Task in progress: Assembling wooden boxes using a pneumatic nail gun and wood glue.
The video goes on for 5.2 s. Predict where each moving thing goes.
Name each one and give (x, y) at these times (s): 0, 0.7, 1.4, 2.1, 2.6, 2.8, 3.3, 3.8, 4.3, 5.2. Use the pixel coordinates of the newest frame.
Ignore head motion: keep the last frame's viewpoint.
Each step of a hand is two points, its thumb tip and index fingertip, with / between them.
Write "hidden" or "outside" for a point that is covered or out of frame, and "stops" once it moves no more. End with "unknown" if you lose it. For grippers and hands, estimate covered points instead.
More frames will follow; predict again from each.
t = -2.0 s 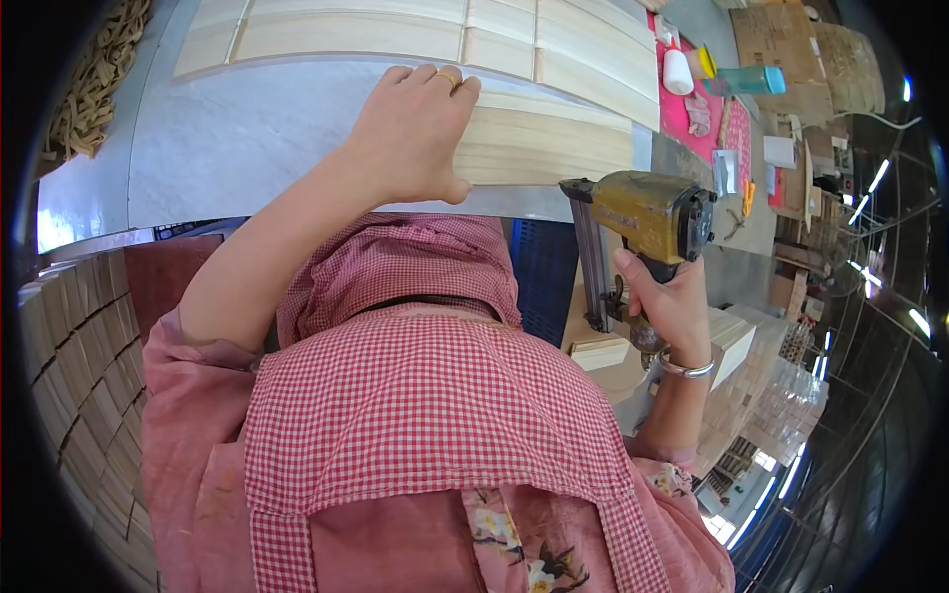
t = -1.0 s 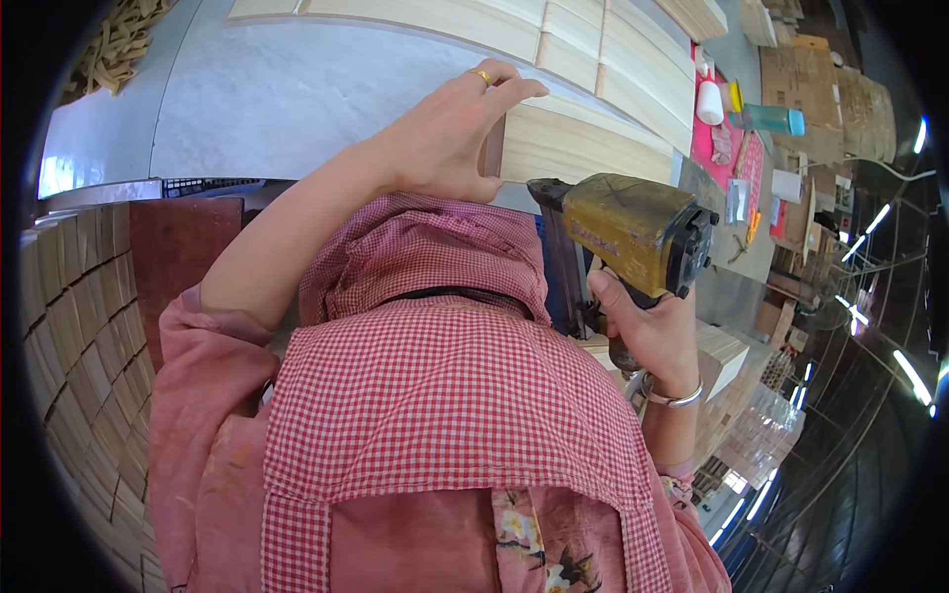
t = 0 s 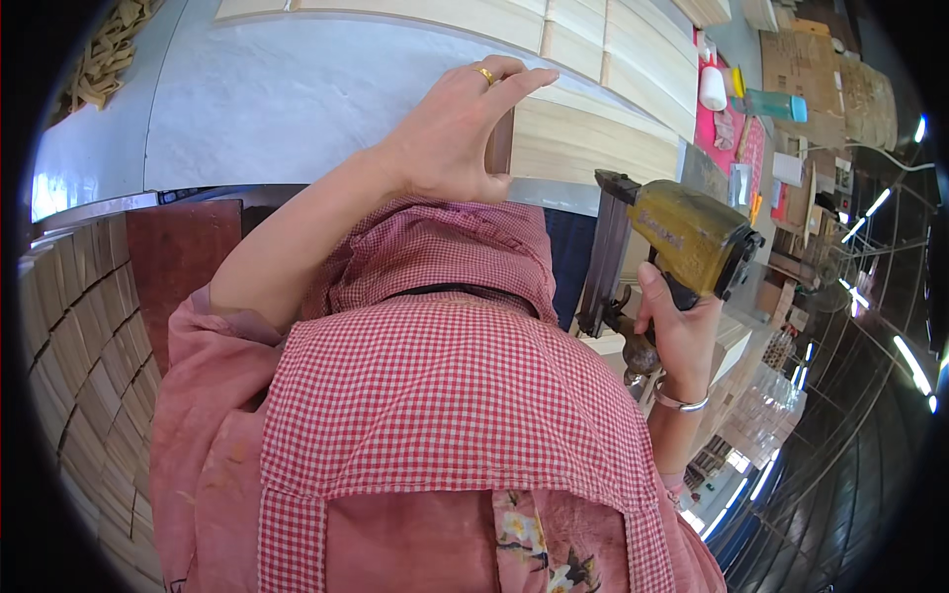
yellow pneumatic nail gun: (679, 249) (624, 194) (627, 173) (650, 131) (644, 103) (646, 98) (716, 132) (718, 155) (713, 146) (695, 175)
wooden box with bottom panel: (590, 141) (573, 123) (568, 117) (561, 142) (556, 143) (555, 144) (574, 134) (579, 145) (577, 145) outside
left hand: (494, 169)/(552, 78) (501, 172)/(550, 70) (498, 172)/(549, 71) (515, 103)/(496, 96) (510, 104)/(492, 96) (509, 106)/(491, 96) (527, 113)/(523, 68) (574, 177)/(604, 119) (577, 178)/(605, 120) (334, 25)/(344, 26)
right hand: (643, 271)/(654, 266) (593, 236)/(605, 209) (598, 228)/(611, 202) (628, 184)/(639, 177) (625, 156)/(633, 153) (628, 160)/(636, 152) (691, 162)/(693, 172) (686, 186)/(689, 187) (682, 180)/(684, 184) (685, 200)/(706, 186)

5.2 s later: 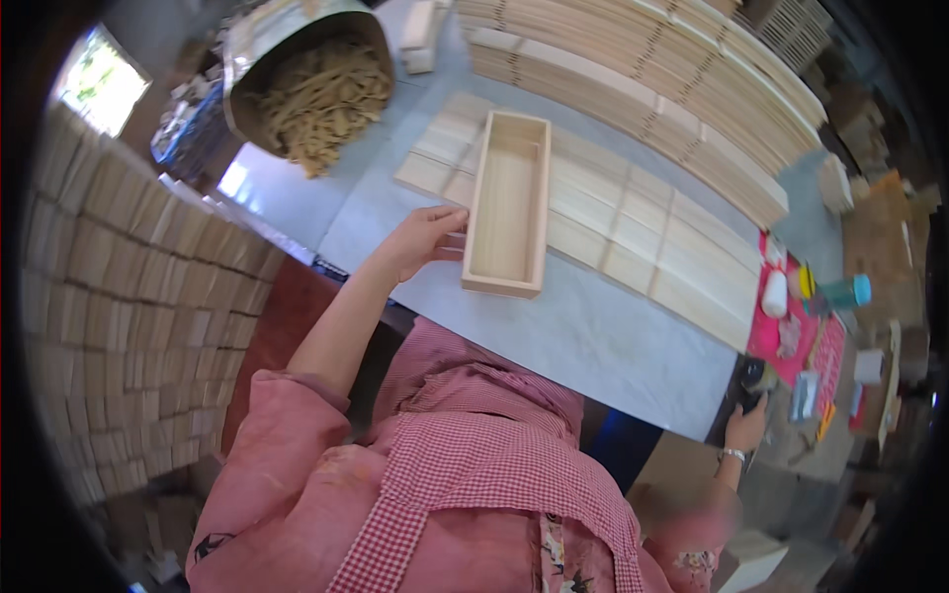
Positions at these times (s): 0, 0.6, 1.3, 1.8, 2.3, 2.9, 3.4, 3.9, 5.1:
wooden box with bottom panel: (509, 203) (458, 178) hidden hidden hidden hidden hidden hidden hidden
grooved folding wooden frame strip: (575, 242) (575, 242) (575, 242) (575, 242) (575, 242) (572, 243) (586, 188) (528, 266) (522, 265)
left hand: (460, 213)/(469, 214) (446, 282)/(456, 264) unknown
right hand: (742, 411)/(766, 395) (592, 343)/(602, 320) (571, 337)/(575, 320) (584, 347)/(589, 333) (682, 317)/(694, 285) (706, 314)/(715, 298) (664, 264)/(672, 241) (554, 305)/(563, 286) (528, 301)/(549, 299)

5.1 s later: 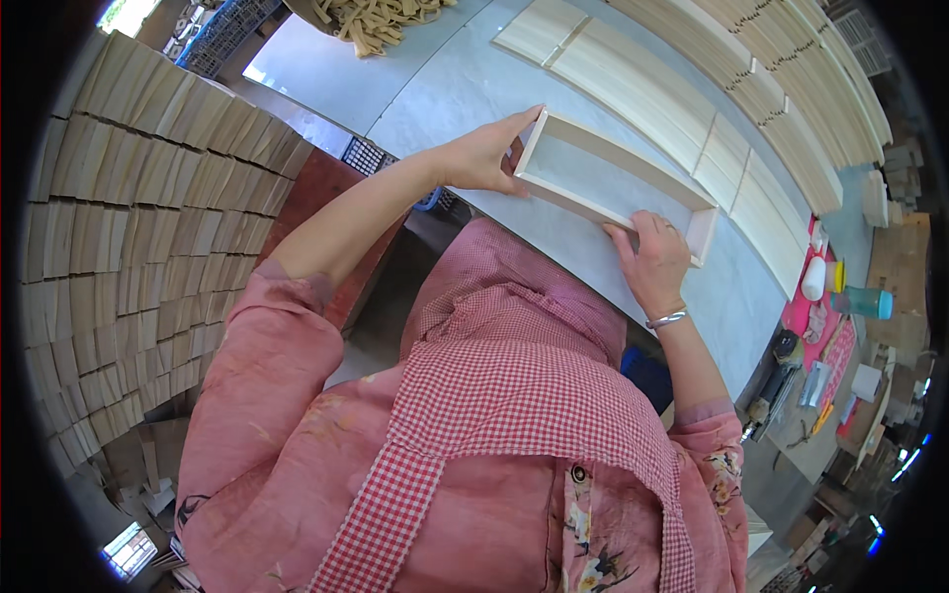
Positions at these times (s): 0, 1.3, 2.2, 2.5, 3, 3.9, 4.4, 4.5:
grooved folding wooden frame strip: (615, 185) (605, 170) (569, 177) (567, 194) (553, 195) (627, 202) stops
left hand: (521, 192)/(540, 112) (505, 166)/(528, 101) (477, 179)/(503, 103) (478, 195)/(510, 117) (472, 193)/(499, 116) (520, 196)/(554, 124) (537, 204)/(559, 127) (537, 204)/(558, 127)
right hand: (612, 225)/(634, 227) (493, 182)/(507, 161) (740, 253)/(761, 245) (814, 334)/(815, 334) (807, 325)/(806, 329) (525, 185)/(556, 194) (554, 211)/(537, 188) (555, 216)/(536, 192)

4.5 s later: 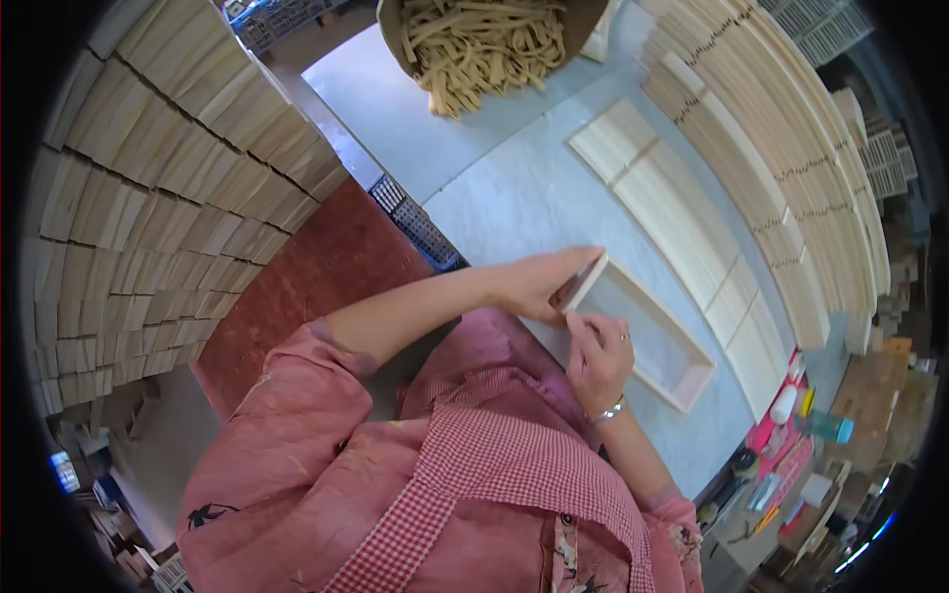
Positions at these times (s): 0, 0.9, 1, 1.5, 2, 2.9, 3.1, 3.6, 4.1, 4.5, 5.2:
grooved folding wooden frame strip: (641, 329) (618, 322) (616, 317) (626, 319) (641, 331) (643, 332) (643, 331) (638, 333) (639, 334) (645, 342) (645, 342)
tan rubber band: hidden (540, 94) (546, 83) (683, 181) (609, 232) (627, 269) (614, 305) (639, 385) hidden hidden hidden
left hand: (563, 317)/(601, 250) (565, 325)/(604, 256) (565, 325)/(605, 255) (556, 318)/(598, 255) (549, 315)/(595, 229) (552, 307)/(595, 242) (554, 305)/(598, 241) (542, 309)/(585, 242) (552, 308)/(593, 244) (557, 309)/(600, 247) (569, 283)/(570, 287)
right hand: (578, 334)/(569, 313) (548, 95)/(554, 95) (556, 97)/(561, 97) (703, 175)/(704, 171) (616, 255)/(616, 255) (584, 311)/(595, 309) (556, 342)/(563, 337) (693, 418)/(711, 390) (679, 402)/(702, 380) (573, 319)/(605, 319) (581, 326)/(574, 311)

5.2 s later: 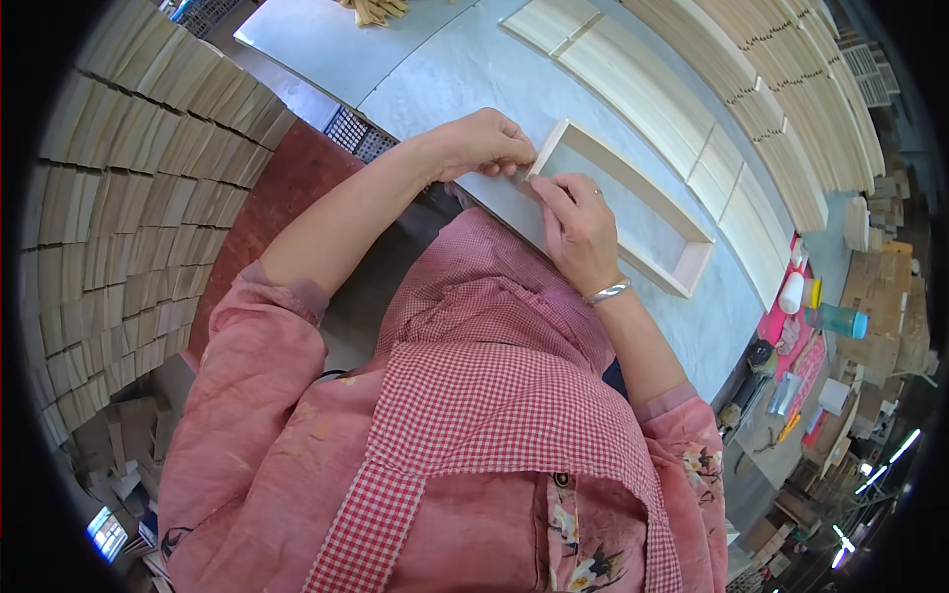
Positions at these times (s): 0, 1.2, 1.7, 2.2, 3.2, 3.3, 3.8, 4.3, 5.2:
left hand: (527, 160)/(530, 165) (491, 100)/(482, 103) (493, 66)/(472, 69) (451, 48)/(438, 53) (449, 91)/(431, 91) (462, 95)/(443, 95) (511, 104)/(479, 104) (494, 86)/(471, 97) (469, 82)/(446, 93)
right hand: (547, 202)/(535, 183) (546, 184)/(548, 168) (696, 309)/(700, 309) (691, 306)/(694, 307) stops

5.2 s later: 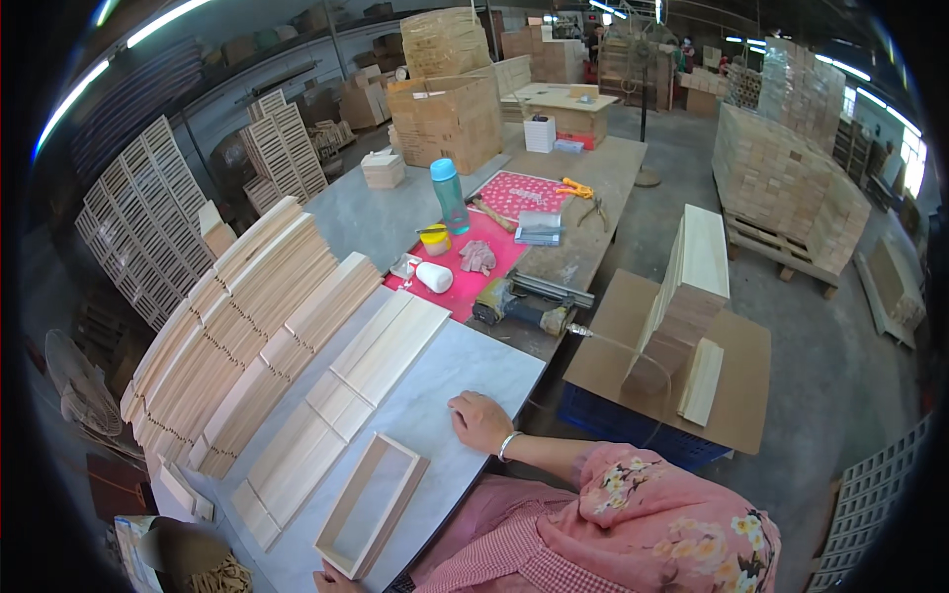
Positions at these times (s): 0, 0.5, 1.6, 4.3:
left hand: (315, 570)/(327, 583) (314, 561)/(329, 576) (308, 541)/(325, 557) (321, 567)/(339, 587)

